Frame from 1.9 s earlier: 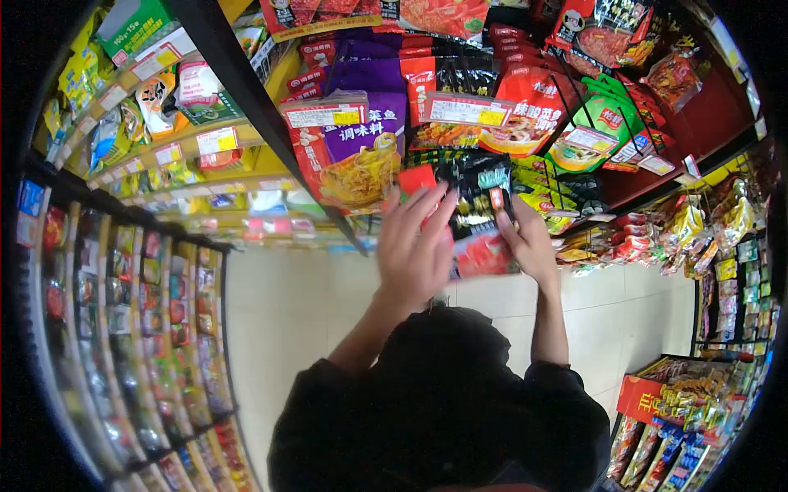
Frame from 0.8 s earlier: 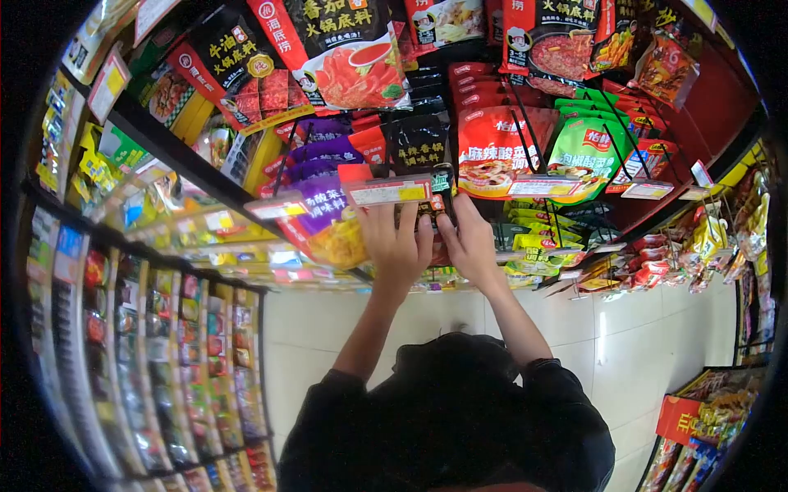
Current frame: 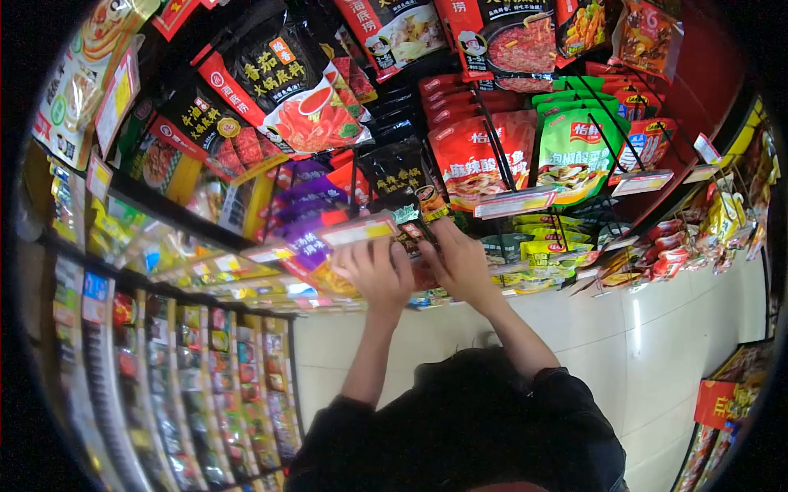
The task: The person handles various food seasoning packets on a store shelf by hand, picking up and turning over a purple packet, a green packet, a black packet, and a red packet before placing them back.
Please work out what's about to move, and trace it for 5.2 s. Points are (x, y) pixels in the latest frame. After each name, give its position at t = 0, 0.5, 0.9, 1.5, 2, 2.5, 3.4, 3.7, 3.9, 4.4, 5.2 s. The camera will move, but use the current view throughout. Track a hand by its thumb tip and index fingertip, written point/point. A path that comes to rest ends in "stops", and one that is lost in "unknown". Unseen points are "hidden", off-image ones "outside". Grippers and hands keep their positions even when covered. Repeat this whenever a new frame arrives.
black and red seasoning packet: (406, 234) (405, 234) (407, 225) (403, 181) (404, 202) stops
clear orange packet with black and gold top: (646, 37) (646, 37) (646, 37) (646, 37) (645, 30) (681, 54) (667, 303) (500, 310) (464, 302) (403, 248) (403, 248)
left hand: (396, 247)/(381, 226) (407, 248)/(389, 214) (411, 230)/(389, 204) (425, 217)/(408, 185) (475, 330)/(474, 305) (456, 332)/(458, 316) (473, 319)/(477, 315) (446, 301)/(451, 284) (426, 287)/(421, 264) (355, 229)/(344, 218) (359, 226)/(353, 210)
right hand: (423, 246)/(428, 229) (425, 241)/(432, 224) (429, 230)/(435, 215) (703, 204)/(691, 193) (660, 33)/(676, 31) (712, 57)/(697, 49) (691, 293)/(684, 272) (520, 324)/(524, 315) (486, 310)/(492, 296) (425, 269)/(422, 253) (428, 260)/(429, 242)

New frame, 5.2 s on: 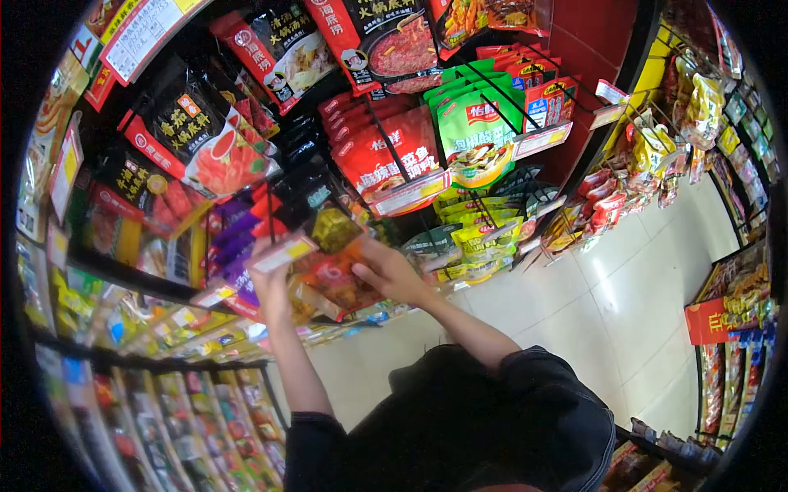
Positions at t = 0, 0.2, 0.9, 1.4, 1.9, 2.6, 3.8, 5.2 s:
clear orange packet with black and gold top: (335, 264) (334, 262) (335, 243) (339, 231) (339, 238) (339, 238) hidden hidden
red Sanwu seasoning packet: (550, 105) (550, 105) (550, 105) (550, 105) (550, 105) (553, 121) (356, 284) (334, 234)
left hand: (287, 251)/(278, 239) (284, 249)/(276, 235) (292, 232)/(286, 221) (335, 277)/(306, 253) (395, 305)/(385, 286) (424, 338)/(427, 328) (306, 273)/(301, 265) (336, 259)/(323, 232)
right hand: (357, 268)/(354, 252) (356, 268)/(358, 253) (356, 238)/(357, 227) (346, 229)/(352, 216) (509, 221)/(507, 219) (576, 147)/(558, 144) (390, 309)/(386, 303) (373, 298)/(366, 307)

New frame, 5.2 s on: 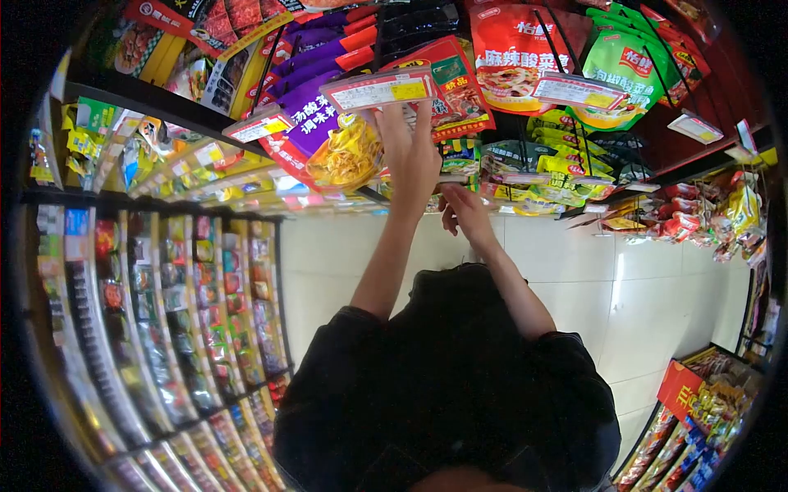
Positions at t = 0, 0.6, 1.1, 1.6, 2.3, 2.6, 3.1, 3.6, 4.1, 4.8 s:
left hand: (426, 127)/(428, 90) (432, 200)/(433, 196) (417, 238)/(464, 238) (438, 234)/(484, 250) (426, 227)/(465, 277) (428, 214)/(483, 257) (443, 248)/(462, 289) (456, 222)/(478, 254) (453, 227)/(455, 212) (474, 217)/(493, 213)
right hand: (447, 187)/(433, 194) (438, 210)/(434, 198) (426, 278)/(410, 239) (437, 274)/(427, 259) (441, 279)/(417, 242) (441, 259)/(431, 239) (464, 281)/(434, 232) (453, 267)/(440, 232) (503, 225)/(492, 207) (491, 234)/(465, 294)

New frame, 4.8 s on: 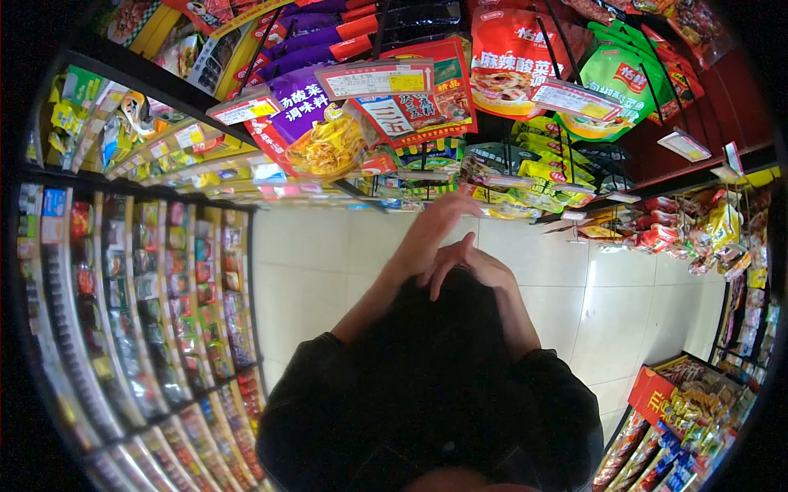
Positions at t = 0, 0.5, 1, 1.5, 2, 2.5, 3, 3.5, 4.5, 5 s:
purple seasoning packet: (307, 124) (307, 124) (307, 124) (307, 124) (307, 124) (307, 124) (276, 141) (320, 261) (531, 256) (544, 257)
left hand: (458, 216)/(476, 214) (477, 238)/(478, 259) (465, 233)/(488, 254) (437, 213)/(471, 228) (452, 236)/(465, 247) (273, 167)/(263, 166) (259, 174)/(254, 166) (277, 276)/(268, 254) (518, 243)/(516, 229) (510, 244)/(507, 235)
right hand: (475, 235)/(444, 293) (461, 246)/(441, 244) (469, 239)/(443, 271) (463, 227)/(441, 238) (442, 234)/(441, 262) (451, 234)/(429, 260) (451, 243)/(434, 254) (444, 252)/(441, 214) (537, 251)/(539, 241) (543, 261)/(545, 243)

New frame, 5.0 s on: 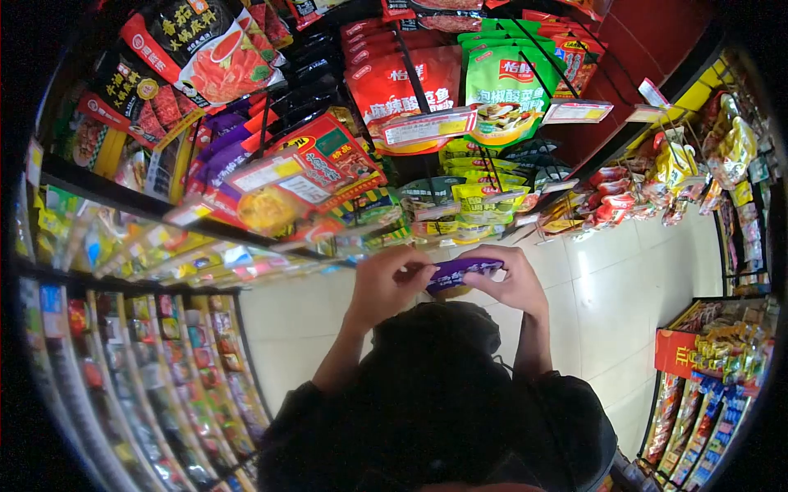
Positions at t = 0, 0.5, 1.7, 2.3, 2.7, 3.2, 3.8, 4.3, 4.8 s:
purple seasoning packet: (458, 274) (457, 277) (464, 281) (459, 248) (450, 242) (451, 245) (455, 257) (447, 209) (458, 197)
left hand: (429, 271)/(424, 264) (437, 263)/(433, 258) (456, 258)/(452, 256) (446, 235)/(442, 226) (438, 221)/(435, 221) (440, 230)/(435, 228) (445, 248)/(437, 241) (430, 177)/(423, 172) (429, 157)/(430, 142)
right hand: (465, 277)/(464, 260) (458, 284)/(451, 267) (473, 276)/(460, 256) (461, 229)/(459, 227) (446, 223)/(450, 222) (449, 229)/(455, 226) (452, 241)/(460, 240) (454, 179)/(457, 170) (476, 170)/(473, 158)

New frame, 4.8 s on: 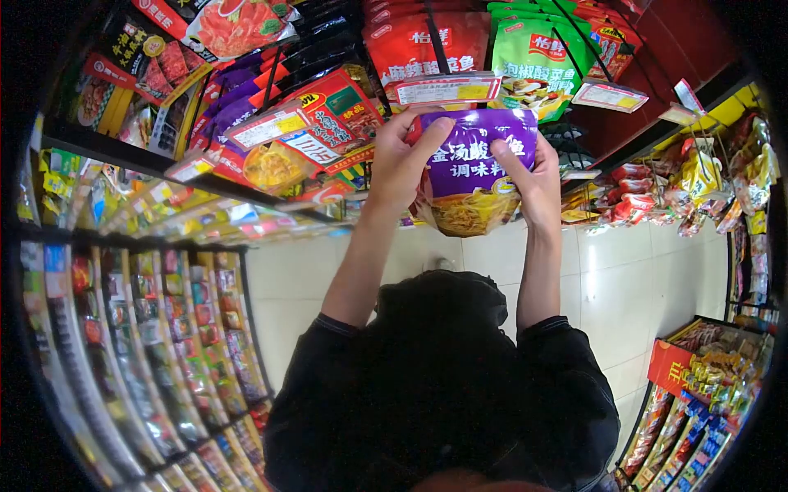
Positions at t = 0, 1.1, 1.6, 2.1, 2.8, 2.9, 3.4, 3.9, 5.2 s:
purple seasoning packet: (473, 170) (414, 188) (415, 230) (429, 251) (511, 160) (519, 108) outside outside outside
left hand: (445, 123)/(448, 107) (381, 175)/(373, 161) (391, 228)/(383, 216) (404, 232)/(396, 220) (535, 4)/outside outside unknown
right hand: (495, 142)/(493, 129) (425, 168)/(427, 157) (430, 223)/(430, 202) (454, 228)/(457, 212) (626, 56)/(620, 35) (642, 16)/outside unknown

